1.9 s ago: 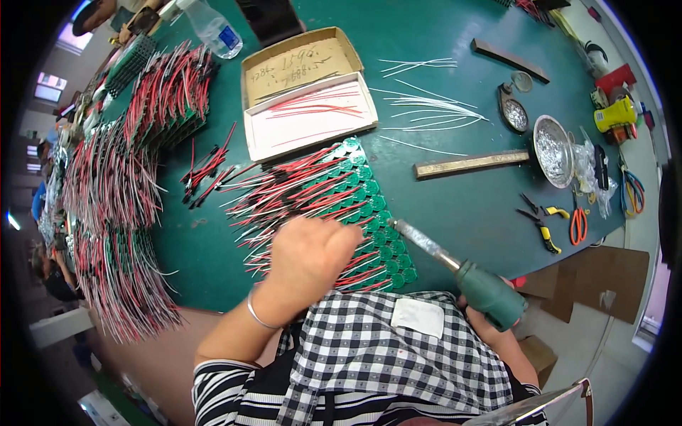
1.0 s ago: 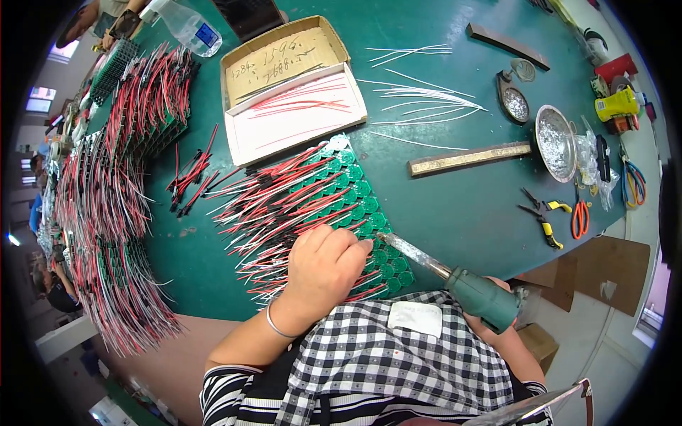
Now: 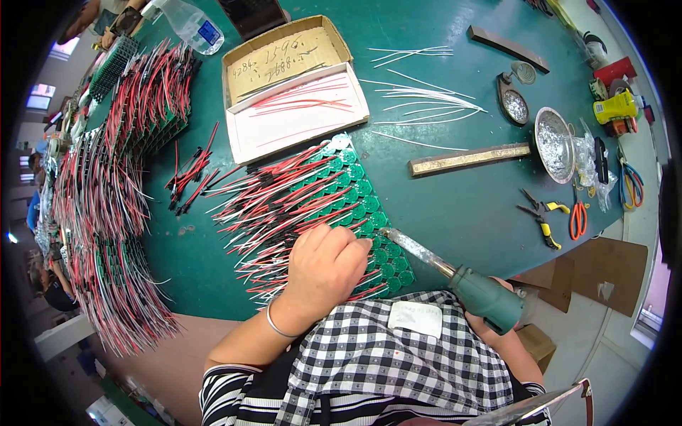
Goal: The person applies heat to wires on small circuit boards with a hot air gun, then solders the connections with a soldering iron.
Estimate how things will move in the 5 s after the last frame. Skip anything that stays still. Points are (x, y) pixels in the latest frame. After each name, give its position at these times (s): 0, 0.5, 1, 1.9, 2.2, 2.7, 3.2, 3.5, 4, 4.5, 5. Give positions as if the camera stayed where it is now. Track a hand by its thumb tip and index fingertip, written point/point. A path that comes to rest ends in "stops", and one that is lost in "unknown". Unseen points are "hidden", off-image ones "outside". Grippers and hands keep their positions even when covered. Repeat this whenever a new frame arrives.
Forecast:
green soldering gun: (476, 291) (470, 290) (496, 276) (476, 303) (475, 303) (473, 303) (482, 301) (478, 301) (472, 301) (491, 287) (480, 298)
left hand: (360, 250)/(365, 246) (361, 247)/(364, 243) (361, 247)/(364, 242) (364, 263)/(372, 256) stops
right hand: (463, 309)/(460, 295) (457, 308)/(459, 291) (482, 297)/(474, 274) (463, 320)/(461, 306) (461, 319)/(461, 305) (462, 319)/(461, 305) (464, 317)/(465, 302) (463, 321)/(463, 304) (461, 320)/(460, 303) (469, 312)/(470, 294) (464, 317)/(462, 302)

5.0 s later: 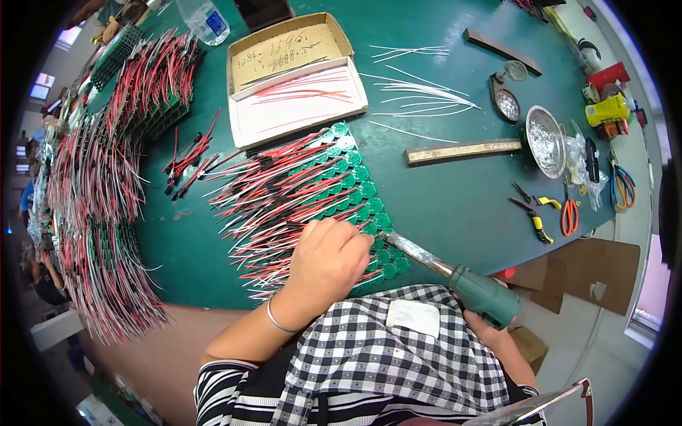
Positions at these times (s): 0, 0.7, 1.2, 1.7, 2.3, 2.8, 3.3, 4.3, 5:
green soldering gun: (475, 290) (506, 279) (504, 250) (502, 251) (502, 270) (486, 294) (474, 306) (476, 307) (465, 305)
red wire with black connector: hidden hidden hidden (191, 129) (204, 117) (371, 256) (377, 255) stops
left hand: (362, 249)/(368, 242) (363, 249)/(366, 242) (326, 213)/(324, 204) (188, 133)/(181, 142) (200, 127)/(198, 122) (357, 260)/(363, 257) (365, 259)/(373, 254) (368, 255)/(370, 254) (370, 256)/(371, 257)
right hand: (459, 309)/(457, 294) (470, 306)/(469, 279) (491, 281)/(491, 243) (487, 282)/(487, 245) (487, 300)/(481, 261) (471, 318)/(460, 291) (453, 321)/(456, 305) (456, 322)/(461, 301) (450, 319)/(451, 305)

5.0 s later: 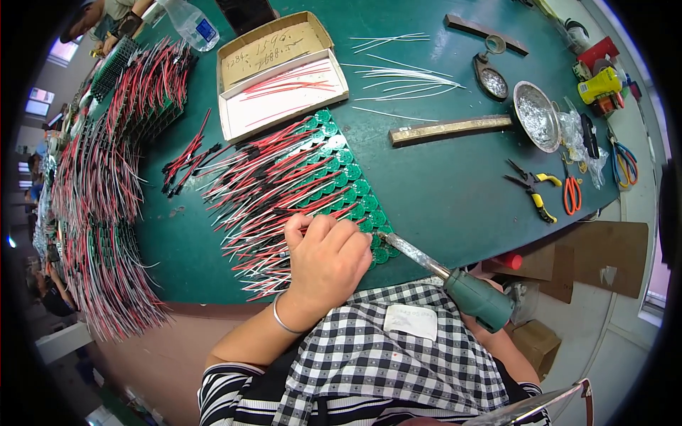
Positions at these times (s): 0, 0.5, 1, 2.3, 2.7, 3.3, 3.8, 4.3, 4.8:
green soldering gun: (469, 293) (467, 294) (474, 296) (566, 229) (488, 300) (472, 304) (474, 304) (471, 307) (481, 306)
red wire with black connector: (202, 129) (202, 129) (202, 129) (201, 100) (373, 245) (377, 253) stops
left hand: (362, 243)/(362, 244) (362, 243)/(363, 243) (362, 242)/(364, 242) (202, 105)/(195, 108) (356, 254)/(367, 245) (363, 263)/(371, 257) stops
right hand: (454, 310)/(454, 294) (454, 310)/(453, 296) (454, 313)/(456, 295) (550, 254)/(549, 226) (461, 313)/(469, 282) (453, 319)/(459, 300) (451, 318)/(458, 303) (451, 321)/(460, 298) (461, 319)/(466, 299)

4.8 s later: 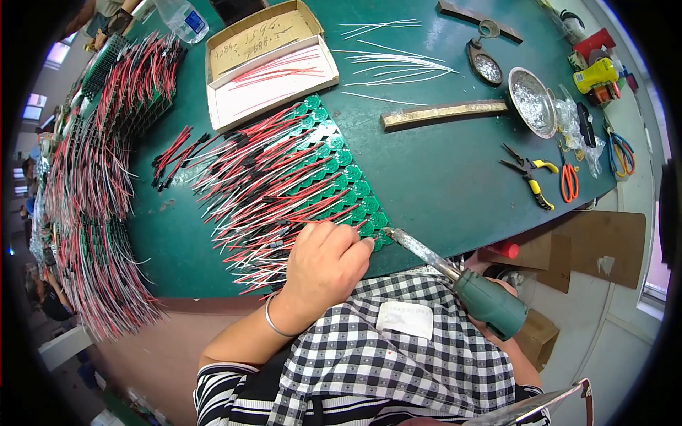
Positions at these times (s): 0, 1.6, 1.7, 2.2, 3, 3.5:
green soldering gun: (481, 296) (490, 289) (487, 286) (478, 282) (479, 278) (578, 189)
left hand: (363, 251)/(368, 246) (361, 249)/(363, 246) (362, 249)/(364, 247) (359, 242)/(366, 233) stops
right hand: (460, 310)/(465, 289) (462, 308)/(464, 296) (460, 307)/(462, 293) (459, 298)/(461, 282) (456, 298)/(455, 284) (568, 207)/(570, 192)

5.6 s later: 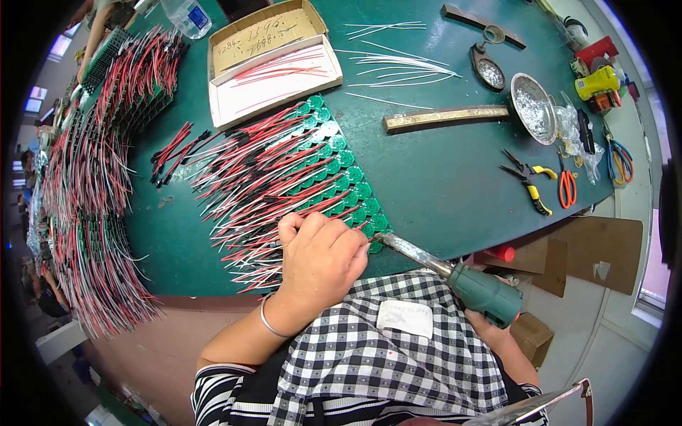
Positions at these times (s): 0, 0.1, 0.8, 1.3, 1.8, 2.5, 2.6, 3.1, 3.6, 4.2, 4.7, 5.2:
green soldering gun: (475, 288) (483, 285) (506, 264) (516, 239) (527, 204) (522, 200) (523, 199) (517, 192) (519, 179) (540, 149) (474, 145) (443, 147)
bunch of thin red wires: (279, 69) (279, 69) (279, 69) (279, 69) (299, 85) (299, 111) (304, 108) (293, 103) (289, 76) (263, 29) (396, 161) (393, 160)
red wire with black connector: (369, 242) (368, 242) (370, 241) (352, 250) hidden hidden hidden hidden hidden hidden hidden hidden
left hand: (359, 245)/(358, 246) (359, 246)/(358, 247) (359, 246)/(358, 247) (343, 218)/(344, 198) (297, 82)/(290, 75) (307, 112)/(293, 102) (306, 113)/(293, 104) (301, 110)/(294, 103) (290, 80)/(295, 81) (271, 25)/(277, 25) (389, 167)/(398, 175) (394, 163)/(402, 170)
right hand: (462, 309)/(466, 290) (461, 308)/(464, 290) (489, 291)/(493, 257) (501, 264)/(501, 236) (515, 228)/(515, 204) (510, 226)/(508, 198) (511, 224)/(509, 198) (505, 216)/(504, 191) (511, 206)/(508, 181) (535, 180)/(516, 150) (470, 186)/(449, 129) (448, 190)/(426, 138)

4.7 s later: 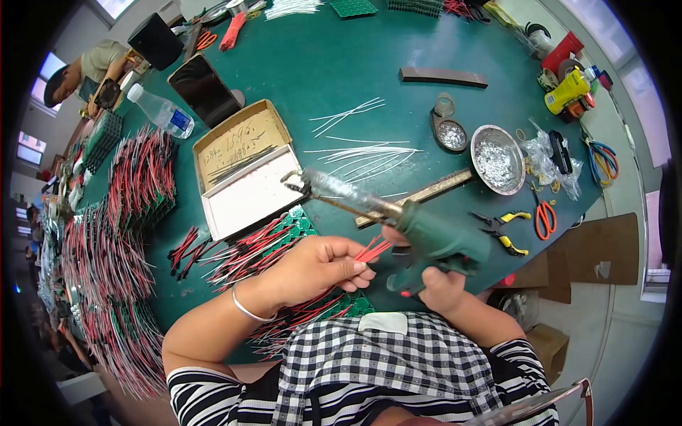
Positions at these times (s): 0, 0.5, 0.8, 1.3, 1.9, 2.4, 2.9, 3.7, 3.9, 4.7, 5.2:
green soldering gun: (428, 231) (404, 236) (447, 213) (437, 227) (415, 247) (403, 248) (417, 245) (418, 260) (421, 264) (422, 263) (430, 269)
bunch of thin red wires: (364, 257) (362, 255) (294, 223) (286, 220) (290, 221) (290, 222) (290, 225) (297, 234) stops
left hand: (360, 261)/(370, 263) (363, 258)/(373, 259) (287, 234)/(290, 226) (277, 229)/(281, 224) (283, 229)/(287, 224) (283, 230)/(288, 225) (283, 232)/(287, 226) (290, 242)/(292, 237) (293, 243)/(293, 237) (292, 245)/(294, 238) (292, 249)/(295, 242)
right hand: (424, 272)/(408, 217) (406, 276)/(391, 226) (442, 260)/(420, 214) (419, 268)/(410, 222) (400, 281)/(395, 262) (392, 277)/(389, 256) (400, 272)/(392, 256) (405, 285)/(399, 270) (407, 295)/(402, 278) (406, 287)/(397, 280) (415, 294)/(408, 278)

